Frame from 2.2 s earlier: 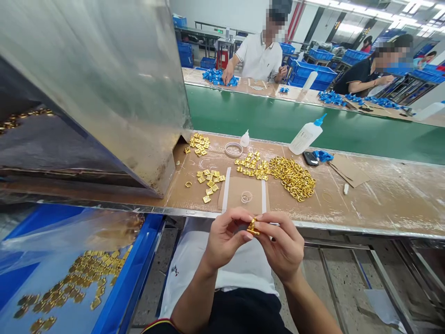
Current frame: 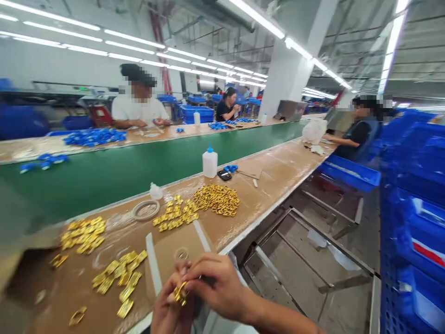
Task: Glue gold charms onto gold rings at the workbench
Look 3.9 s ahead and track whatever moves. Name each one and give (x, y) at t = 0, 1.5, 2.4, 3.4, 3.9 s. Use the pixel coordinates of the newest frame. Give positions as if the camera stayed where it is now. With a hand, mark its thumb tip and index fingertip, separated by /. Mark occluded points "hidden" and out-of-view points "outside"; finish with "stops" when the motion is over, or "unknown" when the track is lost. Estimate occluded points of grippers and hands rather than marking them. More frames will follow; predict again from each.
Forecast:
gold ring with square charm: (181, 293) (166, 311) (153, 328) (147, 332) (145, 329)
left hand: (173, 290)/(183, 293) (167, 304)/(178, 300) (146, 327)/(167, 295) outside/(159, 330) outside/(155, 328)
right hand: (182, 292)/(180, 291) (172, 296)/(164, 312) (156, 311)/(146, 331) (158, 328)/outside (159, 320)/(160, 333)

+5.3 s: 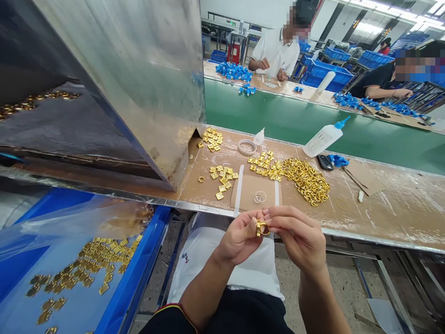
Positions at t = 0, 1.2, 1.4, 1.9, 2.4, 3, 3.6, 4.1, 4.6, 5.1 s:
gold ring with square charm: (261, 227) (257, 249) (256, 253) (256, 255) (258, 252) (259, 252) (257, 241) (258, 234) (256, 229) (259, 226)
left hand: (261, 220)/(261, 231) (257, 241)/(254, 253) (259, 248)/(253, 257) (258, 252)/(251, 259) (260, 245)/(254, 254) (261, 249)/(255, 256) (260, 240)/(252, 244) (258, 229)/(253, 237) (258, 222)/(250, 233) (261, 227)/(254, 230)
right hand: (272, 222)/(262, 228) (271, 248)/(260, 251) (273, 255)/(260, 254) unknown

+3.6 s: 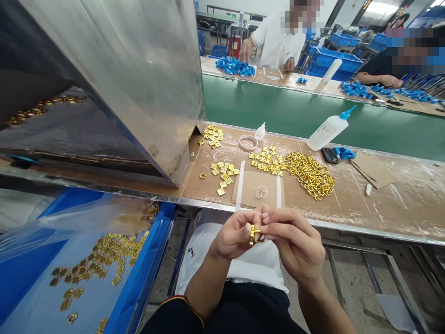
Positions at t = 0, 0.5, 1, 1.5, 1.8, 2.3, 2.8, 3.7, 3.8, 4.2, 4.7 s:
gold ring with square charm: (254, 234) (255, 227) (254, 222) (257, 220) (257, 222) (264, 221) (255, 229) (254, 227) (254, 227) (251, 225) (253, 223)
left hand: (256, 232)/(251, 237) (255, 222)/(252, 231) (254, 215)/(249, 226) (258, 220)/(253, 223) (255, 222)/(252, 222) (263, 225)/(257, 225) (260, 237)/(245, 233) (253, 229)/(241, 227) (253, 227)/(242, 227) (250, 229)/(241, 227) (254, 228)/(243, 225)
right hand: (268, 228)/(258, 234) (268, 223)/(262, 229) (259, 233)/(260, 221) (256, 229)/(262, 227) (259, 229)/(260, 230) (269, 228)/(267, 227) (262, 234)/(259, 237) (259, 237)/(257, 227) (259, 236)/(256, 226) (258, 235)/(256, 228) (258, 232)/(256, 232)

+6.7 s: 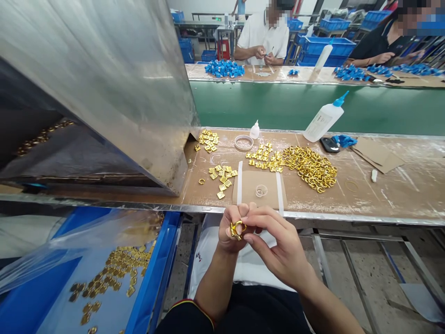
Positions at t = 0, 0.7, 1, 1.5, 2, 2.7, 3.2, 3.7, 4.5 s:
gold ring with square charm: (238, 229) (263, 224) (265, 222) (280, 189) (251, 168) stops
square gold charm: (220, 195) (220, 195) (220, 195) (220, 195) (220, 195) (220, 195) (232, 196) (249, 193) (252, 197)
thin glue applicator stick: hidden hidden hidden hidden hidden hidden (275, 193) (261, 187) (267, 186)
left hand: (235, 235)/(235, 230) (265, 227)/(265, 227) (265, 229)/(263, 219) (231, 216)/(232, 210) (207, 218)/(211, 221) (221, 199)/(221, 193) (234, 197)/(237, 195) (253, 196)/(253, 192) (258, 200)/(254, 198)
right hand: (244, 235)/(238, 227) (268, 229)/(260, 213) (270, 224)/(261, 211) (281, 192)/(280, 188) (252, 171)/(251, 172) (276, 174)/(275, 177) (278, 192)/(276, 193) (264, 188)/(256, 187) (270, 183)/(267, 187)

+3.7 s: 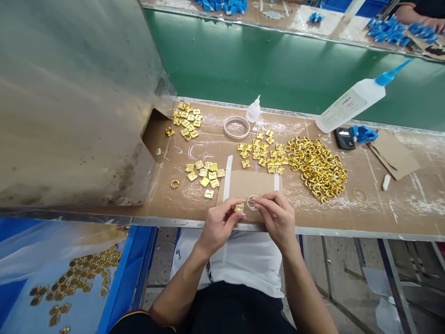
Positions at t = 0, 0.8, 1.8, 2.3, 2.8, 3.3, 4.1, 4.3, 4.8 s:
square gold charm: (239, 208) (243, 214) (243, 221) stops
thin glue applicator stick: (256, 202) (263, 199) (256, 219) (254, 221) stops
left hand: (244, 212)/(245, 205) (250, 219)/(245, 211) (252, 229)/(246, 219) (251, 230)/(245, 221) stops
right hand: (259, 203)/(250, 201) (269, 197)/(263, 199) (263, 216)/(258, 215) (259, 220)/(254, 221) (257, 220)/(253, 221) stops

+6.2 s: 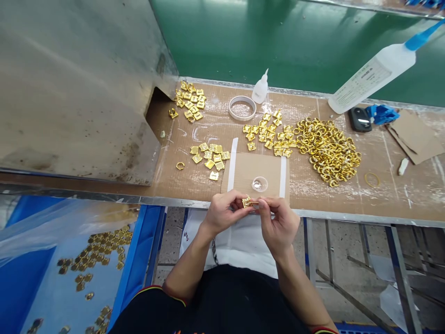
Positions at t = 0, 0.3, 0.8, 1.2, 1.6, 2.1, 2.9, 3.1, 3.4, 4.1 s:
thin glue applicator stick: (257, 202) (270, 192) (262, 181) (261, 182) (270, 182) (271, 182) (260, 202) stops
left hand: (255, 210)/(248, 201) (255, 209)/(250, 198) (251, 201)/(250, 195) (250, 202)/(248, 194) (253, 205)/(249, 195) (255, 206)/(249, 198) (257, 212)/(251, 200) stops
right hand: (260, 201)/(257, 204) (274, 192)/(271, 195) (265, 180)/(259, 182) (262, 179)/(258, 182) (276, 179)/(270, 183) (279, 178)/(275, 180) (267, 201)/(263, 202) (266, 201)/(262, 202) (265, 202)/(261, 203) (262, 202)/(257, 203)

